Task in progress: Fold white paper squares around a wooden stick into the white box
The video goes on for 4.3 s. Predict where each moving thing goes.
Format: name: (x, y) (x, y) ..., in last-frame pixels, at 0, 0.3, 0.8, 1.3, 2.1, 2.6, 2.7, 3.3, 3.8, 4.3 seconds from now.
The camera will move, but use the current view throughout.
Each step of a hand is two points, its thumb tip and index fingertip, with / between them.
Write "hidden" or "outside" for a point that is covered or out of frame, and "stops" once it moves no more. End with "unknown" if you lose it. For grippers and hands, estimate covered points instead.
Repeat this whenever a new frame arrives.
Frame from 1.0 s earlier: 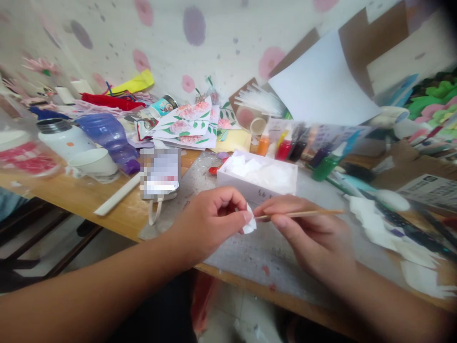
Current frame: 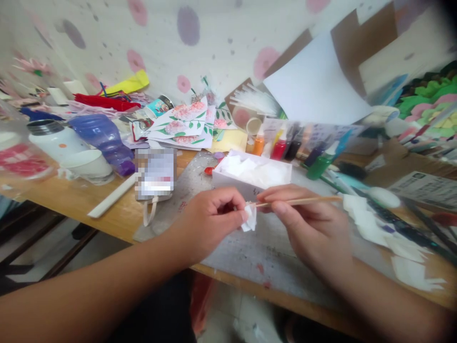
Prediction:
thin wooden stick: (298, 201) (318, 168) (292, 203) (297, 203) (303, 191) (324, 167) (332, 181) (297, 196) stops
small stack of white paper squares: (249, 217) (233, 203) (249, 211) (253, 213) (253, 207) (249, 205) (250, 206) (253, 210) stops
left hand: (249, 214)/(243, 221) (230, 201)/(225, 210) (250, 206)/(245, 214) (255, 208)/(249, 215) (252, 205)/(247, 213) (247, 203)/(242, 211) (249, 204)/(244, 212) (253, 206)/(251, 213) (253, 204)/(251, 216) (252, 206)/(250, 217)
right hand: (273, 203)/(263, 209) (293, 168)/(289, 169) (270, 202)/(260, 204) (272, 205)/(264, 205) (279, 194)/(273, 197) (298, 168)/(292, 169) (291, 181)/(285, 179) (271, 200)/(265, 202) (271, 205)/(262, 210) (271, 201)/(263, 206)

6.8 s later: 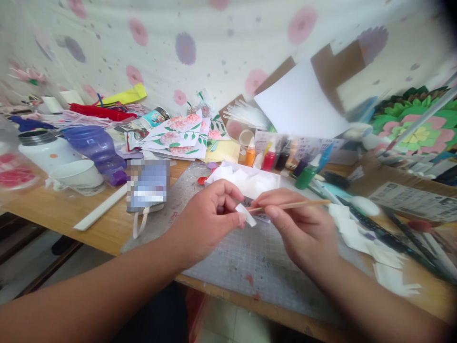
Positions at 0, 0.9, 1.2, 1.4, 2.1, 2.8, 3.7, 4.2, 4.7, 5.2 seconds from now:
thin wooden stick: (289, 206) (294, 177) (296, 202) (283, 206) (286, 201) (286, 205) (288, 202) (287, 206) (289, 197) (283, 203)
small stack of white paper squares: (246, 215) (243, 201) (246, 202) (245, 208) (244, 209) (245, 210) (245, 208) (245, 209) (243, 204) (244, 208)
left hand: (247, 216)/(241, 203) (242, 206)/(234, 195) (246, 207)/(236, 196) (248, 209)/(238, 198) (248, 211)/(238, 201) (250, 209)/(238, 200) (248, 207)/(237, 202) (247, 207)/(235, 201) (241, 205)/(232, 198) (249, 203)/(236, 198)
right hand: (265, 209)/(259, 213) (279, 176)/(276, 181) (268, 199)/(262, 201) (260, 207)/(252, 211) (265, 204)/(256, 209) (263, 206)/(254, 210) (265, 205)/(256, 207) (263, 207)/(254, 209) (267, 199)/(259, 203) (262, 204)/(255, 208)

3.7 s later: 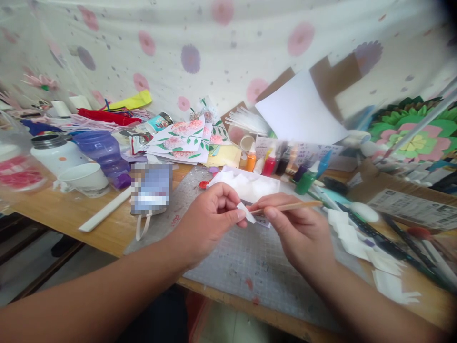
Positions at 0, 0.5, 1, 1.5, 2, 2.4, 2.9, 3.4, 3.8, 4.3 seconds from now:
thin wooden stick: (286, 207) (285, 211) (287, 203) (282, 208) (298, 178) (299, 193) (281, 201) (286, 178) (282, 213) (285, 207)
small stack of white paper squares: (246, 212) (246, 213) (244, 208) (245, 212) (237, 201) (243, 203) (245, 209) (242, 203) (244, 208) (246, 212)
left hand: (248, 211)/(238, 206) (247, 212)/(236, 205) (242, 209)/(233, 202) (249, 207)/(237, 202) (238, 199)/(227, 197) (241, 201)/(229, 198) (243, 204)/(233, 200) (240, 200)/(230, 198) (244, 203)/(237, 198) (245, 209)/(237, 197)
right hand: (265, 209)/(256, 212) (263, 211)/(254, 214) (267, 204)/(260, 208) (262, 209)/(255, 212) (277, 177)/(271, 182) (275, 191)/(268, 192) (262, 201)/(256, 204) (273, 177)/(271, 180) (260, 214)/(252, 211) (264, 208)/(256, 208)

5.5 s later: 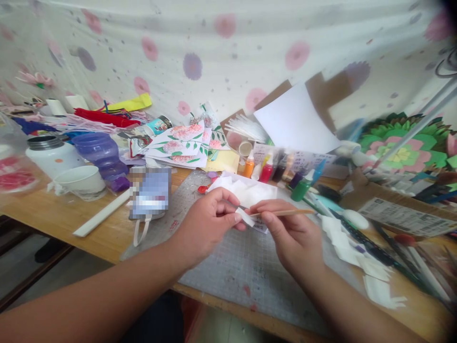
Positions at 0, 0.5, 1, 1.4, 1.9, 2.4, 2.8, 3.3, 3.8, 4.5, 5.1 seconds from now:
thin wooden stick: (283, 212) (280, 217) (291, 182) (279, 216) (280, 217) (282, 214) (283, 209) (294, 227) (294, 204) (289, 218) (294, 220)
small stack of white paper squares: (245, 217) (241, 210) (240, 208) (243, 216) (244, 215) (246, 216) (246, 218) (246, 208) (249, 213) (242, 219) (248, 221)
left hand: (244, 214)/(238, 206) (241, 209)/(234, 201) (237, 206)/(231, 201) (247, 212)/(238, 202) (248, 220)/(240, 203) (247, 218)/(241, 203) (247, 215)/(239, 204) (249, 214)/(241, 202) (242, 213)/(241, 216) (244, 208)/(241, 222) (251, 222)/(246, 222)
right hand: (263, 214)/(256, 216) (260, 214)/(254, 217) (276, 183)/(272, 185) (258, 216)/(251, 215) (259, 217)/(252, 217) (262, 215)/(255, 215) (266, 211)/(262, 215) (268, 227)/(263, 221) (279, 206)/(274, 209) (271, 223)/(267, 220) (272, 222)/(269, 219)

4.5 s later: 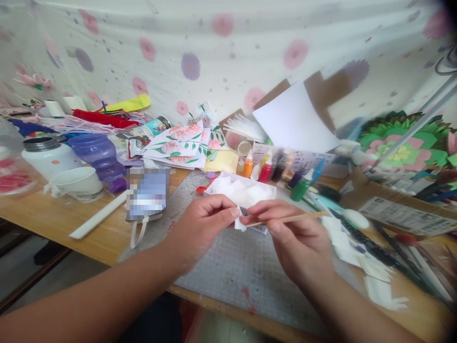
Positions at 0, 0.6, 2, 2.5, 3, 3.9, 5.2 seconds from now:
left hand: (242, 209)/(239, 223) (248, 223)/(244, 223) (245, 219)/(242, 225) (247, 220)/(243, 225) (247, 219)/(243, 228) (246, 222)/(243, 229) (244, 221)/(243, 227)

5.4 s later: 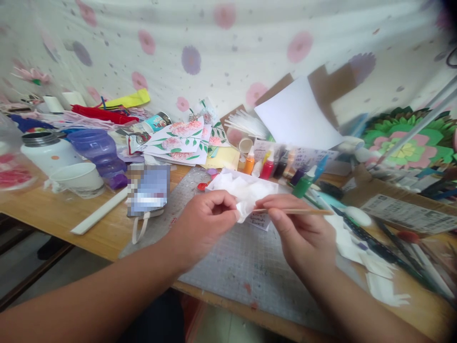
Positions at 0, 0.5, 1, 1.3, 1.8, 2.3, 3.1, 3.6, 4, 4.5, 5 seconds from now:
thin wooden stick: (293, 212) (294, 211) (290, 216) (296, 204) (299, 193) (297, 212) (289, 208) (294, 190) (284, 216) stops
small stack of white paper squares: (243, 212) (245, 210) (245, 218) (243, 208) (238, 202) (242, 204) (246, 210) (245, 208) (243, 212) stops
left hand: (240, 213)/(240, 219) (243, 210)/(241, 217) (249, 210)/(246, 221) (244, 206)/(240, 217) (237, 199)/(234, 208) (240, 201)/(236, 213) (245, 206)/(241, 217) (243, 206)/(239, 217) (245, 206)/(240, 218) (250, 215)/(245, 218) (250, 214)/(244, 218)
right hand: (269, 210)/(263, 210) (270, 211)/(265, 209) (266, 215)/(260, 213) (274, 204)/(268, 204) (281, 189)/(275, 193) (271, 208)/(265, 207) (266, 206)/(259, 207) (275, 189)/(272, 193) (262, 217)/(255, 218) (262, 213)/(256, 214) (262, 213)/(256, 214)

